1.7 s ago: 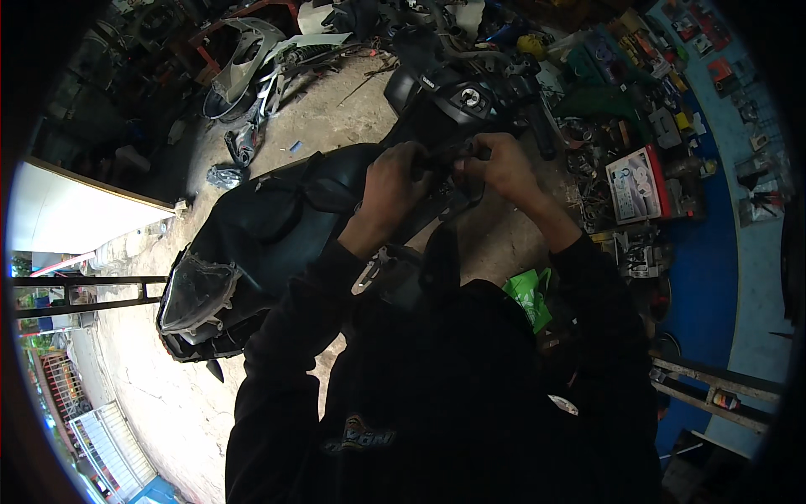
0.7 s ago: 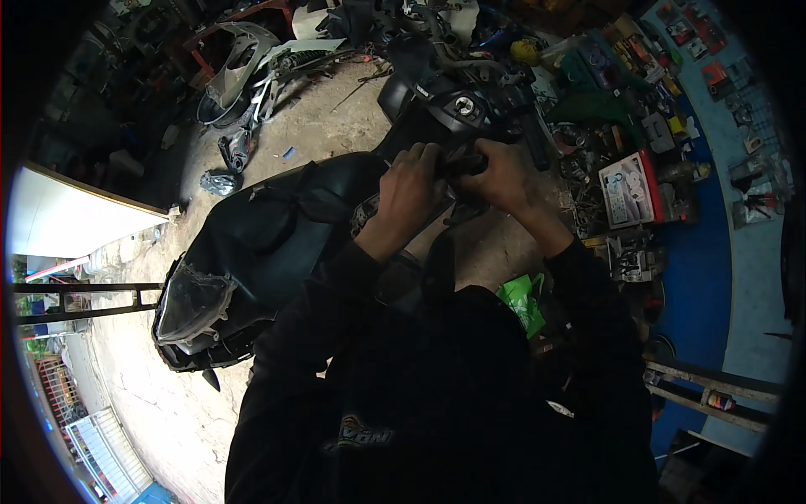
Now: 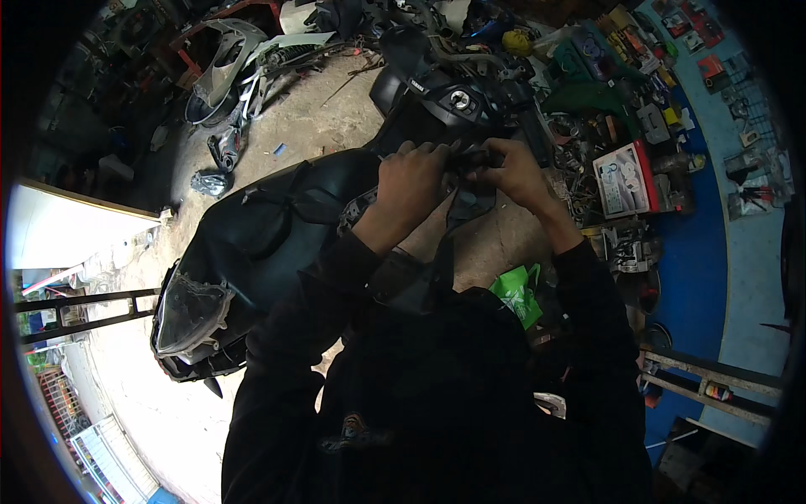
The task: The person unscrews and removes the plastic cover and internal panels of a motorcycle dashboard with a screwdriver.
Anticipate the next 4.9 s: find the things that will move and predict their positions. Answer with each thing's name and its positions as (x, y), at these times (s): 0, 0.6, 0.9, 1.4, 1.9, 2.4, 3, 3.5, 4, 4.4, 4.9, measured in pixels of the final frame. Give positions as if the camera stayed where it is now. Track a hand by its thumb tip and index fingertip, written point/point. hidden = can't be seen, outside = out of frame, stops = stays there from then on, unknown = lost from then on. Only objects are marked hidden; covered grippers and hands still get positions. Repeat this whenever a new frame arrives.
black plastic dashboard cover frame: (441, 242) (419, 236) (414, 238) (421, 256) (421, 290) (441, 280) (458, 281) (442, 273) (439, 268) (442, 265) (443, 260)
black-handled screwdriver: hidden (511, 205) (505, 189) hidden hidden hidden (545, 212) (527, 203) (519, 192) (524, 198) (527, 191)
left hand: (442, 175)/(439, 158) (409, 167)/(411, 167) (419, 162)/(417, 173) (437, 157)/(439, 166) (449, 201)/(455, 210) (438, 202)/(441, 220) (446, 217)/(446, 229) (451, 204)/(452, 221) (445, 209)/(444, 221) stops
right hand: (471, 175)/(471, 162) (477, 182)/(475, 171) (483, 187)/(479, 174) (445, 179)/(433, 149) (451, 214)/(440, 190) (454, 218)/(451, 195) (461, 230)/(463, 206) (449, 224)/(446, 209) (449, 217)/(446, 210) (447, 224)/(453, 204) (447, 226)/(449, 205)

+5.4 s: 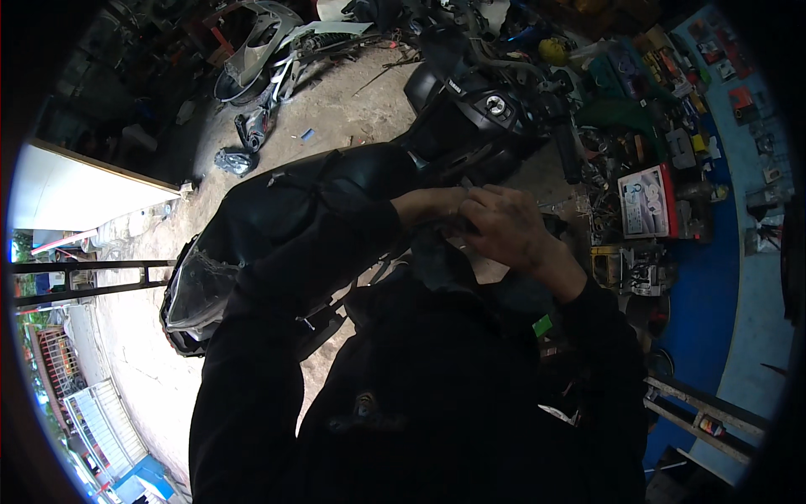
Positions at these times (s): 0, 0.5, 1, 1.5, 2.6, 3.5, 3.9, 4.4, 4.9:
black plastic dashboard cover frame: (466, 267) (463, 264) (465, 218) (449, 206) (460, 197) (486, 246) (481, 257) (481, 266) (473, 276)
left hand: (471, 235)/(477, 229) (467, 228)/(478, 221) (484, 150)/(496, 154) (484, 131)/(490, 144) (490, 172)/(496, 136) (459, 137)/(478, 147) (449, 142)/(476, 158) (444, 146)/(468, 166) (415, 144)/(459, 175)
right hand: (459, 234)/(464, 214) (475, 231)/(481, 216) (493, 169)/(521, 159) (494, 136)/(505, 125) (532, 162)/(531, 149) (494, 136)/(493, 127) (487, 140)/(484, 136) (487, 140)/(483, 137) (471, 138)/(472, 135)

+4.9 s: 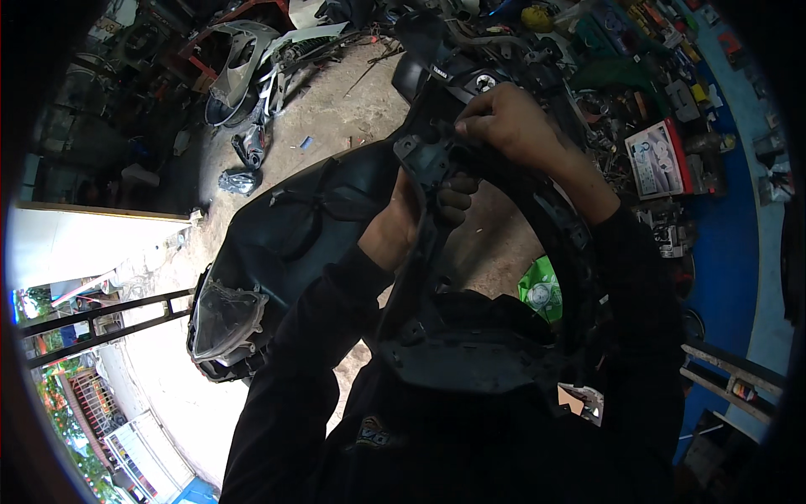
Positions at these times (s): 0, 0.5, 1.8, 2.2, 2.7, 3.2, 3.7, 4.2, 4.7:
black plastic dashboard cover frame: (485, 271) (475, 263) (583, 270) (634, 275) (651, 266) (647, 254) (636, 238) (633, 190) (629, 155)
left hand: (405, 143)/(455, 168) (402, 128)/(451, 163) (553, 160)/(569, 179) (624, 189)/(625, 208) (648, 186)/(635, 196) (639, 167)/(633, 181) (619, 142)/(619, 153) (620, 143)/(613, 137) (625, 124)/(619, 122)
right hand: (461, 127)/(462, 123) (460, 135)/(459, 127) (605, 173)/(593, 165) (658, 197)/(650, 183) (670, 191)/(662, 180) (661, 179)/(654, 167) (686, 175)/(685, 156) (646, 162)/(643, 160) (625, 135)/(625, 138)

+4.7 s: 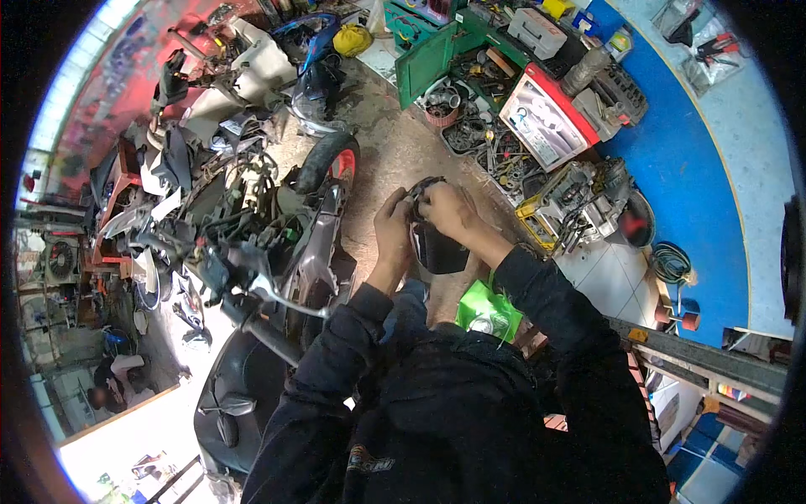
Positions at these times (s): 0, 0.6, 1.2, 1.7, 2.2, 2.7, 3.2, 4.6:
black plastic dashboard cover frame: (438, 229) (480, 168) (467, 147) (451, 153) (446, 158) (445, 156) (441, 155) (403, 115)
black-handled screwdriver: hidden hidden (490, 145) (469, 145) (481, 141) (492, 137) (478, 153) (427, 143)
left hand: (408, 198)/(409, 188) (460, 133)/(454, 130) (445, 130)/(442, 129) (437, 138)/(436, 135) (433, 144)/(433, 141) (427, 145)/(428, 141) (421, 154)/(418, 146) (406, 144)/(401, 128)
right hand: (421, 207)/(428, 203) (466, 143)/(469, 144) (454, 135)/(458, 136) (440, 142)/(443, 141) (460, 144)/(458, 138) (488, 149)/(488, 146) (476, 159)/(475, 157) (431, 149)/(429, 141)

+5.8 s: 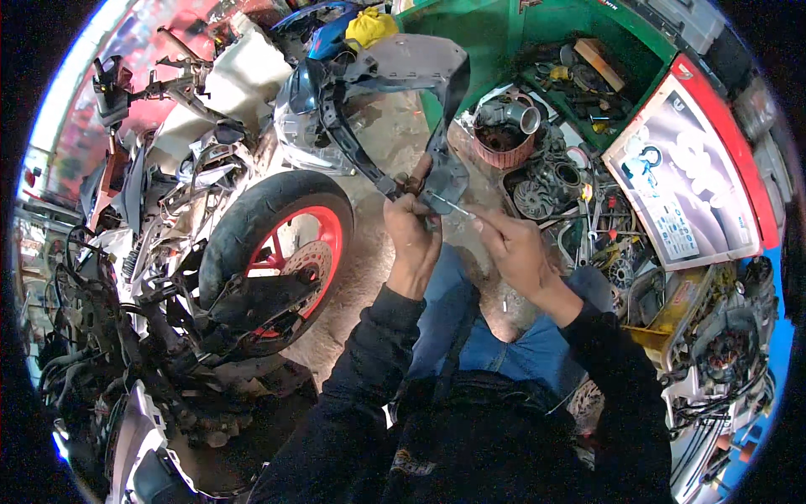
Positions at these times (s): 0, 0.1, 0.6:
black plastic dashboard cover frame: (397, 116) (400, 114) (414, 109)
left hand: (420, 204)/(422, 165) (424, 201)/(423, 162) (442, 193)/(429, 188)
right hand: (479, 227)/(472, 210) (484, 224)/(475, 209) (469, 215)/(485, 228)

